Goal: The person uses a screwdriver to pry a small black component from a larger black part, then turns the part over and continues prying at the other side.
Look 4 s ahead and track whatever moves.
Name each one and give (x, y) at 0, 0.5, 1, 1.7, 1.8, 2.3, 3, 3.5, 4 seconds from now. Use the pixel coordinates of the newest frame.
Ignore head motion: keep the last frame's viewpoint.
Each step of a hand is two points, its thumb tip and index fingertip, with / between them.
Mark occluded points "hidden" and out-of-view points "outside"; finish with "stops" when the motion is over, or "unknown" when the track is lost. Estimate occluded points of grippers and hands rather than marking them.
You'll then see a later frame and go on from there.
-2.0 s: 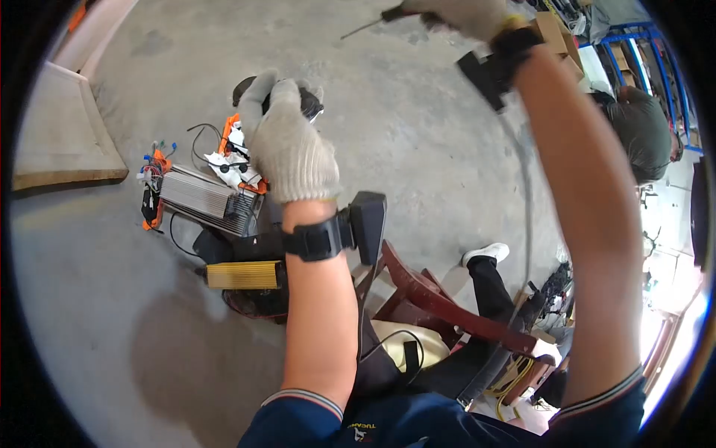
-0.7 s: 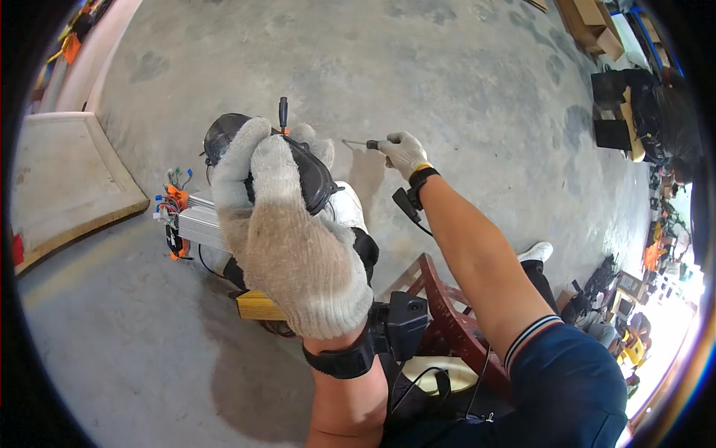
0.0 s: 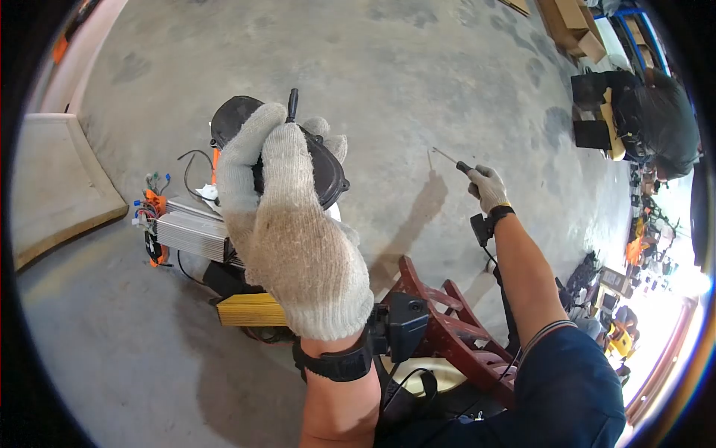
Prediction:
black plastic housing with short cable: (280, 150) (299, 143) (307, 141) (326, 138) (327, 138) (325, 140) (343, 139) (483, 292) (538, 406)
screwdriver with black and red handle: (462, 167) (462, 167) (459, 168) (454, 164) (454, 164) (454, 162) (504, 134) (648, 305) (607, 397)
left hand: (301, 159)/(274, 113) (311, 133)/(302, 109) (317, 128)/(313, 104) (338, 122)/(330, 104) (342, 122)/(332, 102) (342, 121)/(334, 103) (333, 105)/(362, 111) (503, 288)/(514, 252) (555, 413)/(564, 379)
right hand: (468, 170)/(472, 167) (467, 171)/(473, 168) (466, 172)/(473, 169) (461, 168)/(467, 164) (461, 168)/(467, 164) (461, 166)/(468, 162) (527, 143)/(527, 131) (666, 334)/(667, 281) (617, 406)/(624, 378)

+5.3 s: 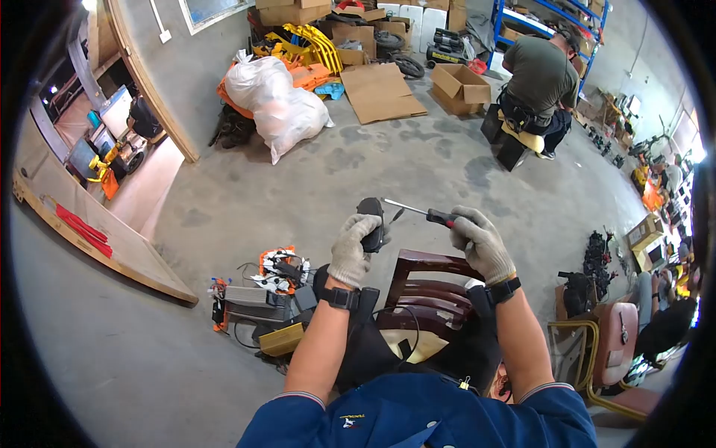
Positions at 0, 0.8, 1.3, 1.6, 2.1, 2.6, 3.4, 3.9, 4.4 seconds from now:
black plastic housing with short cable: (373, 224) (408, 239) (382, 218) (358, 208) (358, 209) (359, 212) (359, 214) stops
screwdriver with black and red handle: (432, 215) (446, 205) (440, 210) (435, 217) (432, 222) stops
left hand: (372, 219)/(375, 220) (404, 241)/(411, 240) (376, 217)/(383, 215) (346, 213)/(352, 210) (342, 211)/(352, 213) (347, 216)/(356, 216) (351, 217)/(359, 216) (353, 218)/(361, 218) (347, 223)/(355, 225)

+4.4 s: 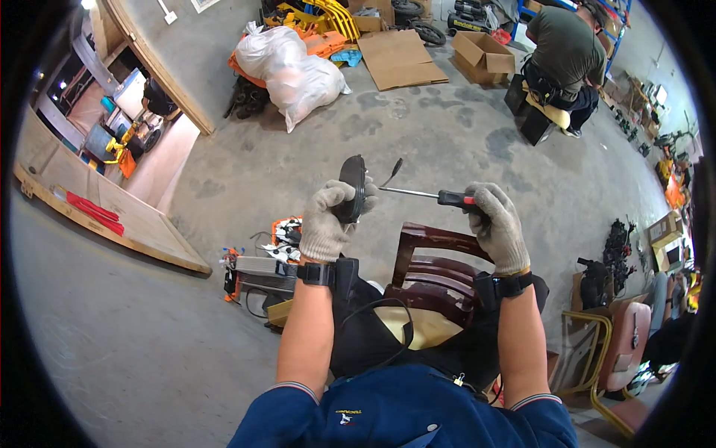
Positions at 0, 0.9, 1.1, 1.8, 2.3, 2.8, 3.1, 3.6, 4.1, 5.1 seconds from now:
black plastic housing with short cable: (352, 188) (352, 195) (353, 194) (353, 195) (351, 195) (352, 196) (350, 195) (356, 198) (362, 200) (364, 201)
left hand: (341, 193)/(349, 195) (326, 203)/(339, 206) (328, 203)/(340, 207) (329, 203)/(341, 206) (336, 205)/(345, 207) (342, 208)/(350, 206) (343, 209)/(349, 207) (336, 210)/(342, 207) stops

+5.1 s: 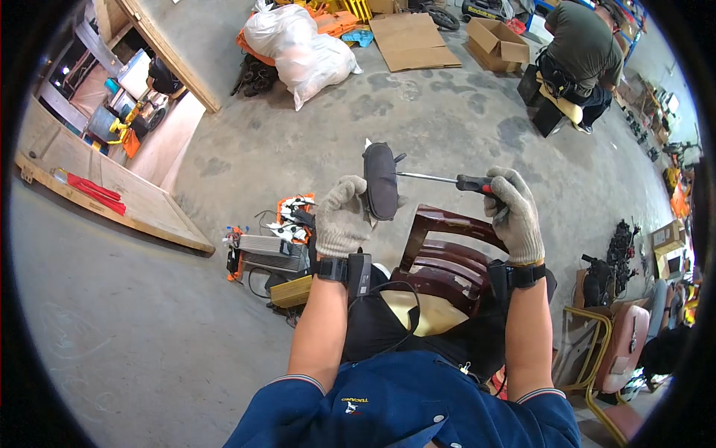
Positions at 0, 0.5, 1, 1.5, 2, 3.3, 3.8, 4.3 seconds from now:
black plastic housing with short cable: (380, 180) (373, 180) (375, 170) (376, 164) (379, 164) (383, 167) stops
screwdriver with black and red handle: (459, 181) (456, 185) (452, 190) (449, 191) stops
left hand: (344, 189)/(354, 185) (347, 181)/(359, 180) (368, 167)/(376, 167) (376, 160)/(383, 161) (387, 163)/(390, 166) (394, 168)/(394, 172) (394, 170)/(394, 174) (398, 164)/(398, 169)
right hand: (500, 178)/(492, 172) (497, 181)/(490, 175) (489, 187)/(485, 177) (486, 187)/(482, 178) (484, 189)/(481, 177) (475, 202)/(473, 184) (474, 197)/(473, 180) (470, 202)/(474, 182)

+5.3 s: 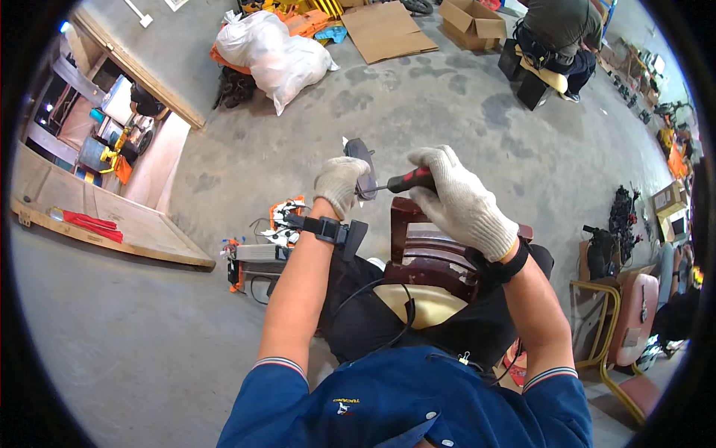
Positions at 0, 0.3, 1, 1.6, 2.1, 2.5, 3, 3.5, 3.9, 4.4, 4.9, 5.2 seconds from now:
black plastic housing with short cable: (360, 168) (363, 156) (357, 147) (347, 153) (349, 159) (347, 153) (356, 153) (353, 155) (351, 157) (348, 159) stops
screwdriver with black and red handle: (396, 184) (404, 178) (406, 168) (392, 182) (379, 202) (387, 189) (402, 186) (397, 191) (393, 192) (394, 192) (389, 195) (386, 198)
left hand: (366, 166)/(367, 170) (368, 154)/(369, 159) (360, 145)/(360, 152) (354, 150)/(356, 154) (350, 157)/(356, 158) (348, 149)/(354, 149) (356, 150)/(360, 151) (353, 152)/(358, 152) (352, 154)/(356, 154) (351, 157)/(353, 157) stops
right hand: (416, 192)/(421, 155) (427, 191)/(434, 156) (427, 194)/(430, 163) (417, 204)/(415, 177) (388, 226)/(395, 179) (400, 207)/(413, 159) (419, 199)/(430, 155) (414, 206)/(417, 161) (405, 206)/(417, 159) (413, 200)/(424, 158) (401, 207)/(413, 165) (399, 207)/(416, 165)

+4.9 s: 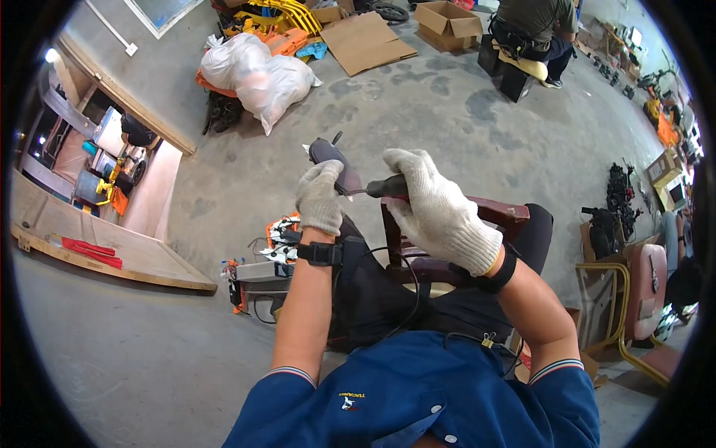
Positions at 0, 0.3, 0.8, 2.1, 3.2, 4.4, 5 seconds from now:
black plastic housing with short cable: (335, 166) (336, 169) (337, 171) (349, 169) (353, 171) stops
screwdriver with black and red handle: (376, 188) (373, 191) (371, 193) (412, 170) (413, 170) (407, 172) (407, 173)
left hand: (337, 163)/(339, 163) (337, 164)/(339, 165) (337, 165)/(339, 165) (345, 171)/(350, 168) (349, 172)/(355, 169) (350, 174)/(358, 169) (341, 171)/(355, 175)
right hand: (390, 199)/(396, 155) (387, 200)/(399, 156) (385, 202)/(396, 156) (450, 167)/(451, 157) (451, 168)/(454, 157) (442, 173)/(448, 157) (442, 175)/(447, 159)

